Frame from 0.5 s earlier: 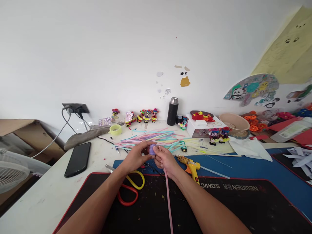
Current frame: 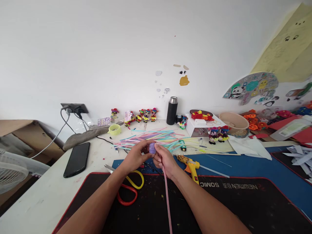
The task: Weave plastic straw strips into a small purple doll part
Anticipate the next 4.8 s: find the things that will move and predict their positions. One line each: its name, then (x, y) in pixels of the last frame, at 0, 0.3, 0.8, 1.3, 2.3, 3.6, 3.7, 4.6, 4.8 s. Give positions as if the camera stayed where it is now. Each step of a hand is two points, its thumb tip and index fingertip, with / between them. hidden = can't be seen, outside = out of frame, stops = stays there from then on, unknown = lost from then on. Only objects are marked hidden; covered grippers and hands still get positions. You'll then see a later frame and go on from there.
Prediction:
long pink pipe cleaner strip: (167, 194) (166, 196) (166, 194) (166, 195) (165, 188) stops

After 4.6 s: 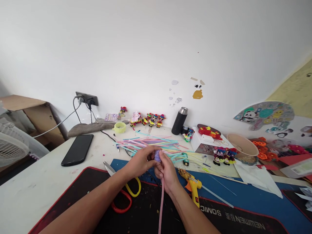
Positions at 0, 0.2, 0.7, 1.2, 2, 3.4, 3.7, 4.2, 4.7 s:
left hand: (156, 161)/(162, 151) (157, 160)/(162, 147) (160, 158)/(159, 147) (160, 158)/(158, 148) (159, 155)/(160, 144) (158, 153)/(152, 159) (159, 153)/(153, 159) (159, 150)/(155, 157) (158, 149)/(155, 154)
right hand: (160, 150)/(157, 159) (161, 150)/(159, 159) (162, 148)/(159, 164) (162, 150)/(158, 159) (159, 151)/(158, 161) (153, 153)/(154, 162) stops

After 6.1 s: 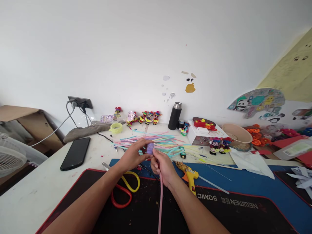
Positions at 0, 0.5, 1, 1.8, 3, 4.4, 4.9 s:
small purple coiled doll part: (150, 149) (151, 150) (150, 150) (151, 149) (152, 147) (144, 143) (148, 150)
left hand: (152, 153)/(155, 143) (152, 154)/(155, 144) (153, 155)/(155, 146) (153, 155)/(154, 144) (153, 153)/(155, 141) (146, 141)/(146, 142) (151, 149)/(149, 148)
right hand: (152, 148)/(154, 159) (153, 147)/(155, 159) (153, 147)/(155, 160) (153, 147)/(154, 159) (153, 147)/(156, 156) (151, 148)/(149, 152) (141, 159)/(143, 154)

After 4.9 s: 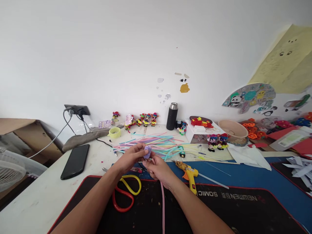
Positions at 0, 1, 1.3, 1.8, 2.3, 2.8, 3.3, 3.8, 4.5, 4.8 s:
small purple coiled doll part: (147, 152) (146, 154) (149, 155) (145, 151) (139, 146) (141, 147) (145, 149) (145, 150) (149, 159) (149, 159)
long pink pipe cleaner strip: (163, 198) (162, 198) (163, 200) (161, 198) (164, 194) (167, 189) stops
left hand: (150, 151)/(148, 150) (149, 152)/(147, 152) (151, 155)/(150, 155) (147, 149)/(146, 149) (142, 143)/(141, 144) (144, 143)/(144, 145) (149, 148)/(149, 147) (148, 150)/(148, 148) (169, 181)/(165, 190) (164, 168)/(162, 176)
right hand: (141, 161)/(143, 156) (141, 160)/(148, 163) (138, 163)/(143, 161) (142, 158)/(144, 161) (148, 152)/(147, 156) (157, 145)/(155, 151) (154, 146)/(152, 153) (154, 147)/(151, 152) (156, 146)/(154, 149) (159, 144)/(156, 148)

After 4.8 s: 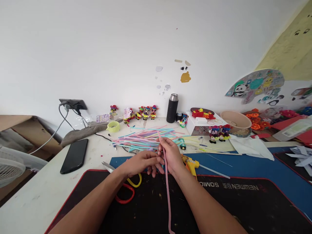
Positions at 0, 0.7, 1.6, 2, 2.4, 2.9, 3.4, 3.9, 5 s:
left hand: (164, 161)/(162, 169) (149, 157)/(156, 149) (150, 154)/(153, 145) (155, 153)/(158, 149) (157, 155)/(157, 154) (149, 146)/(152, 144) (148, 155)/(153, 143) (146, 154)/(148, 149) (145, 143)/(144, 148)
right hand: (158, 137)/(156, 141) (156, 138)/(154, 143) (155, 139)/(153, 143) (157, 138)/(155, 143) (157, 137)/(155, 142) (155, 138)/(153, 143) (155, 139)/(152, 144) (154, 139)/(152, 145) (151, 142)/(149, 149)

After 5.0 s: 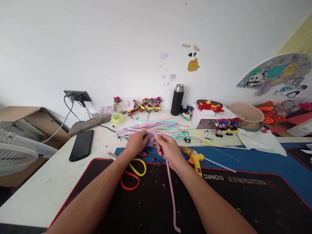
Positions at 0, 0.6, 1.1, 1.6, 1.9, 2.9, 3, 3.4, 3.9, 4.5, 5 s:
long pink pipe cleaner strip: (170, 178) (170, 178) (170, 178) (170, 178) (170, 179) (169, 176) (170, 175) (169, 173) (169, 171) (156, 163) (134, 145)
left hand: (149, 135)/(148, 139) (150, 136)/(148, 139) (149, 136)/(147, 140) (153, 142)/(151, 142) (152, 141)/(151, 143) (170, 160)/(166, 156) (168, 158)/(163, 154) (173, 161)/(168, 167) (173, 159)/(170, 160) (169, 154)/(167, 159) (147, 132)/(153, 132)
right hand: (155, 134)/(153, 140) (155, 134)/(154, 139) (155, 134)/(153, 140) (155, 134)/(153, 139) (155, 134)/(153, 140) (158, 132)/(155, 137) (158, 131)/(156, 136) (160, 130)/(158, 134) (162, 129)/(160, 133) (164, 128)/(162, 133) (166, 127)/(166, 131)

